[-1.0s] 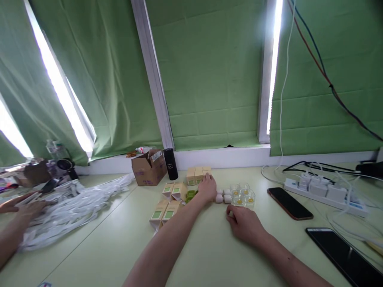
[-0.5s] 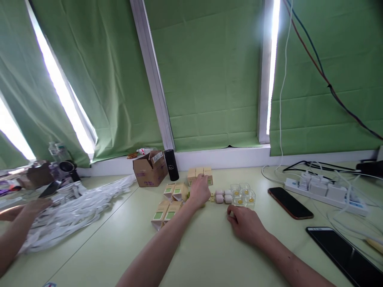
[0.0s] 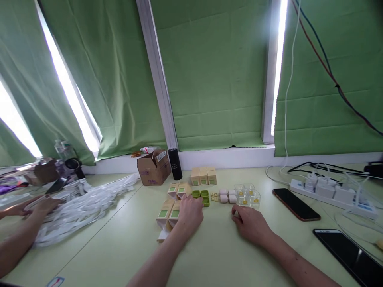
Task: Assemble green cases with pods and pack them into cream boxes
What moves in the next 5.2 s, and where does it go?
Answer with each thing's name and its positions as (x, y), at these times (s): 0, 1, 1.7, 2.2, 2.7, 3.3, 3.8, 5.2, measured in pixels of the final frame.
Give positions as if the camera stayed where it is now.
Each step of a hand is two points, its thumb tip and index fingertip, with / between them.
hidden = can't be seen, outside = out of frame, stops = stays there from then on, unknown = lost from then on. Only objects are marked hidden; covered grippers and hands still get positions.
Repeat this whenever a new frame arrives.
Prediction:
green plastic case cap: (206, 202) (206, 202) (220, 202) (226, 204) (225, 207) (226, 207) (222, 209) (205, 194)
left hand: (201, 205)/(201, 208) (199, 208)/(202, 210) (210, 209)/(214, 216) (217, 212)/(224, 206) (221, 209)/(221, 202) (220, 215)/(223, 199) (223, 217)/(226, 200) (202, 197)/(206, 191)
right hand: (237, 217)/(235, 216) (238, 217)/(235, 217) (232, 212)/(228, 197) (233, 211)/(229, 198) (230, 216)/(227, 199) (228, 213)/(226, 201) (231, 210)/(225, 203) (219, 206)/(216, 206)

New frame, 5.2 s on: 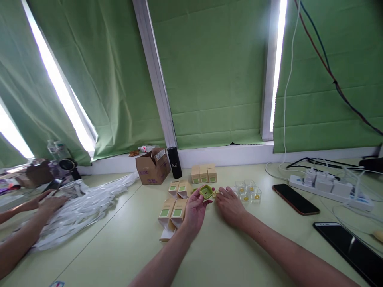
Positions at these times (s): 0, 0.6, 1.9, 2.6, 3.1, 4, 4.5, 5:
green plastic case cap: (206, 191) (208, 193) (226, 207) (226, 209) (227, 210) (225, 206) (229, 201) (228, 205)
small yellow ring loop: hidden hidden (231, 205) (231, 205) hidden hidden hidden (222, 204)
left hand: (204, 195)/(207, 189) (208, 198)/(207, 189) (231, 219)/(224, 199) (233, 220)/(226, 201) (233, 222)/(228, 203) (227, 214)/(224, 197) (220, 205)/(219, 199) (225, 203)/(222, 207)
right hand: (220, 204)/(217, 204) (228, 217)/(223, 222) (237, 209)/(230, 205) (236, 208)/(230, 207) (235, 209)/(229, 210) (234, 213)/(227, 197) (236, 207)/(231, 195) (234, 210)/(230, 199)

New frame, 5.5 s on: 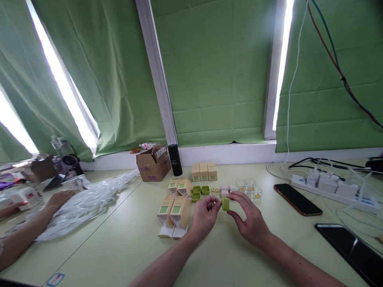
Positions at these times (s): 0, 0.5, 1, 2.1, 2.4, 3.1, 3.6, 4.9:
left hand: (223, 202)/(220, 207) (222, 202)/(219, 206) (222, 200)/(217, 205) (223, 211)/(225, 195) (223, 210)/(225, 196) (222, 210)/(224, 195) (222, 210)/(223, 195) (221, 200)/(224, 211)
right hand: (232, 209)/(228, 198) (232, 209)/(228, 197) (233, 208)/(229, 196) (233, 211)/(227, 201) (233, 211)/(224, 203) (233, 211)/(224, 203) (234, 210)/(222, 203) (231, 211)/(228, 196)

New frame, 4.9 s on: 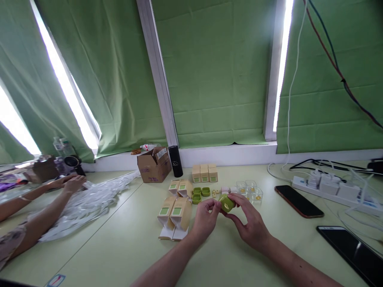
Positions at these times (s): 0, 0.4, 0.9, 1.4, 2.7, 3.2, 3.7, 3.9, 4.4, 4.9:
green plastic case cap: (226, 203) (230, 202) (228, 207) (214, 194) (212, 192) (215, 196) (218, 196) (219, 198) (222, 201) (222, 203)
small yellow ring loop: hidden hidden (224, 204) (208, 193) hidden hidden hidden hidden (216, 201) (216, 203)
white pod: hidden hidden hidden (235, 196) (231, 194) (232, 197) (231, 197) (230, 198) (228, 202) (228, 202)
left hand: (222, 201)/(225, 212) (224, 207)/(221, 199) (227, 216)/(229, 200) (217, 200)/(211, 189) (215, 198)/(210, 189) (216, 201)/(213, 191) (218, 199)/(216, 192) (219, 199)/(217, 193) (225, 204)/(220, 196) (227, 208)/(220, 202)
right hand: (232, 213)/(229, 198) (233, 210)/(230, 197) (231, 214)/(227, 201) (239, 197)/(240, 201) (233, 196)/(229, 193) (233, 202)/(233, 194) (231, 200)/(229, 190) (231, 199)/(229, 193) (228, 201)/(225, 198) (228, 202)/(224, 196)

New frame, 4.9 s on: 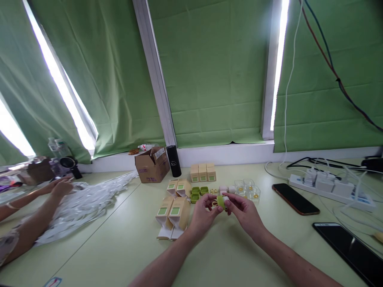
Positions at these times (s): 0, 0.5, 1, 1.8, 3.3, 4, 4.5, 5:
left hand: (224, 207)/(218, 201) (225, 206)/(217, 204) (225, 208)/(221, 193) (220, 201)/(220, 190) (225, 203)/(223, 197) (228, 208)/(224, 195) stops
right hand: (225, 201)/(222, 195) (225, 202)/(222, 197) (226, 200)/(225, 197) (225, 206)/(226, 195) (228, 210)/(219, 197) stops

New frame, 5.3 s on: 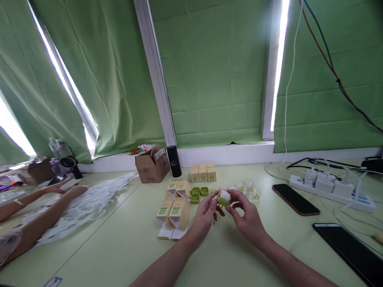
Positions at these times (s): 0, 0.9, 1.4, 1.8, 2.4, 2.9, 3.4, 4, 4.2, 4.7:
green plastic case cap: (223, 200) (220, 200) (213, 192) (212, 191) (211, 190) (211, 190) (212, 191) (215, 194) (216, 195) (218, 196)
white pod: (225, 195) (220, 195) (218, 196) (217, 194) (216, 194) (216, 193) (217, 194) (220, 198) (221, 199) (222, 201)
clear cover with yellow label: hidden hidden (241, 196) (236, 202) (225, 210) (224, 213) (226, 201) stops
left hand: (218, 200)/(221, 192) (218, 207)/(218, 194) (216, 196)/(215, 194) (214, 195)/(213, 194) (214, 194)/(213, 193) (213, 195)/(212, 192) (213, 193)/(212, 195) (216, 195)/(213, 201) (216, 196)/(213, 202) (219, 199)/(213, 202)
right hand: (228, 205)/(227, 192) (231, 201)/(225, 198) (249, 196)/(243, 191) (243, 204)/(238, 205) (232, 217)/(226, 201) (229, 222)/(218, 206) (228, 201)/(225, 195) (226, 203)/(226, 196) stops

